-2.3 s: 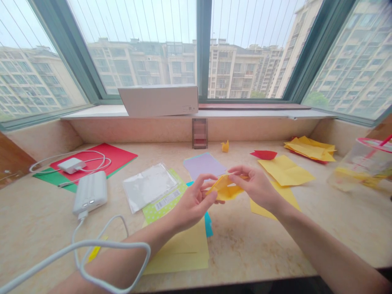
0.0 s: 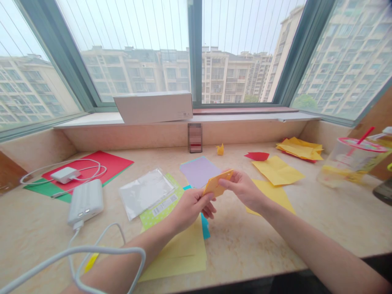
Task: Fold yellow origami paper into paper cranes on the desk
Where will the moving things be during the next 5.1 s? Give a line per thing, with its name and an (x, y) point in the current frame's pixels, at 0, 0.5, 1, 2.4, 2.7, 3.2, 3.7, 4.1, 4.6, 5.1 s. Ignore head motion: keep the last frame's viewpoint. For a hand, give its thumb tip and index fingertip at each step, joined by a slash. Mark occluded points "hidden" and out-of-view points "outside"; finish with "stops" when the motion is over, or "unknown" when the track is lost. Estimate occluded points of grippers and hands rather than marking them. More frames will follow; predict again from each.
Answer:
partly folded yellow origami paper: (217, 183) (214, 193) (210, 200) (214, 168) (214, 170) (217, 171) (222, 173) (218, 180) (217, 177) (216, 176)
left hand: (216, 193)/(216, 204) (211, 193)/(203, 208) (210, 193)/(202, 207) (209, 175)/(209, 184) (208, 179)/(206, 188) (213, 182)/(211, 191) (214, 186)/(211, 178) (222, 193)/(217, 192) (223, 193)/(218, 190) (215, 183)/(216, 185)
right hand: (220, 181)/(217, 180) (214, 189)/(216, 190) (213, 190)/(208, 194) (220, 173)/(221, 185) (219, 174)/(216, 186) (223, 175)/(219, 189) (222, 176)/(224, 192) (217, 189)/(220, 199) (222, 187)/(222, 186) (223, 179)/(219, 178)

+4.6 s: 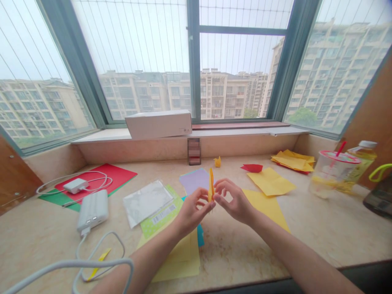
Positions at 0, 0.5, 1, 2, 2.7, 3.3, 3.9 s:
partly folded yellow origami paper: (211, 187) (210, 185) (211, 189) (212, 200) (212, 207) (214, 201) (214, 202)
left hand: (216, 201)/(213, 199) (209, 192)/(210, 194) (208, 192)/(210, 195) (213, 198)/(208, 196) (212, 197)/(213, 198) (210, 196)/(206, 186) (216, 201)/(215, 205)
right hand: (215, 196)/(216, 195) (217, 189)/(213, 188) (216, 191)/(213, 191) (214, 196)/(212, 197) (213, 200)/(213, 201) (216, 193)/(213, 192) (214, 197)/(215, 197)

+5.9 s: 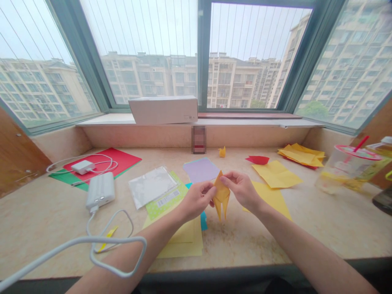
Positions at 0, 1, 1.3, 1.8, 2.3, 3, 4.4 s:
partly folded yellow origami paper: (221, 194) (218, 182) (213, 176) (216, 174) (218, 169) (218, 170) (220, 166)
left hand: (222, 190)/(220, 195) (219, 187)/(213, 192) (216, 181)/(213, 185) (217, 182)/(221, 190) (219, 184)/(222, 190) (219, 183)/(217, 193) (217, 185)/(214, 183)
right hand: (220, 178)/(220, 182) (230, 166)/(226, 173) (227, 169)/(220, 176) (222, 175)/(220, 185) (219, 177)/(218, 185) (220, 177)/(219, 186) (222, 175)/(219, 181)

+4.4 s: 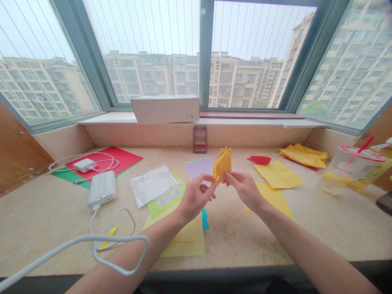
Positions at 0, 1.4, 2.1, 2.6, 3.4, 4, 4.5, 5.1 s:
partly folded yellow origami paper: (222, 166) (222, 168) (222, 167) (217, 174) (214, 182) (220, 198) (209, 178) (202, 176)
left hand: (219, 185)/(215, 182) (218, 182)/(212, 176) (219, 184)/(216, 190) (216, 179)/(216, 184) (218, 183)/(215, 187) (224, 190)/(221, 202) (216, 180)/(217, 182) (212, 176)/(212, 175)
right hand: (224, 175)/(221, 180) (224, 175)/(220, 180) (225, 175)/(222, 181) (221, 183)/(222, 192) (219, 185)/(218, 193) (221, 180)/(218, 183) (219, 182)/(220, 188) (215, 185)/(215, 183)

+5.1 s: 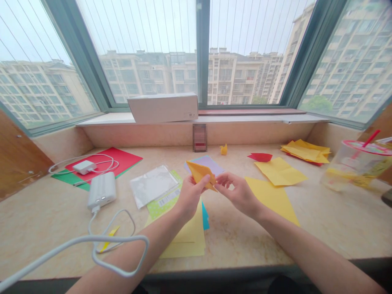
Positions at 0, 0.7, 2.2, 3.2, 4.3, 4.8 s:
partly folded yellow origami paper: (202, 175) (203, 177) (207, 186) (216, 182) (215, 180) (216, 177)
left hand: (211, 175)/(211, 174) (214, 178)/(214, 174) (213, 177)/(213, 192) (221, 185)/(220, 185) (219, 182)/(218, 183) (216, 178)/(218, 183)
right hand: (215, 185)/(215, 182) (219, 182)/(214, 180) (214, 187)/(216, 195) (220, 179)/(221, 172) (219, 183)/(219, 186) (220, 182)/(220, 180)

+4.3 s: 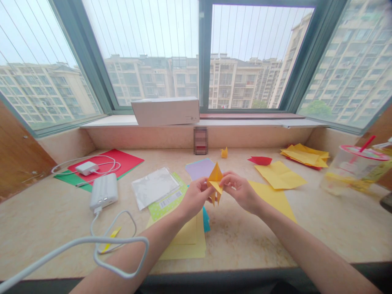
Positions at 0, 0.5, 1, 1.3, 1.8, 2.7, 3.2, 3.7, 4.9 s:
partly folded yellow origami paper: (216, 182) (217, 180) (219, 182) (218, 181) (219, 179) (220, 196) (215, 182) (204, 174) (215, 190)
left hand: (220, 184)/(219, 185) (217, 180)/(219, 185) (218, 182)/(219, 187) (217, 180)/(220, 186) (215, 179)/(220, 185) (221, 193)/(217, 204) (210, 183)/(206, 183) (202, 170)/(211, 176) (218, 185)/(219, 193)
right hand: (220, 185)/(219, 188) (221, 184)/(221, 183) (221, 187)/(217, 186) (222, 187)/(216, 187) (222, 184)/(216, 181) (224, 179)/(223, 185) (229, 173)/(228, 183) (218, 187)/(213, 183) (219, 183)/(219, 188)

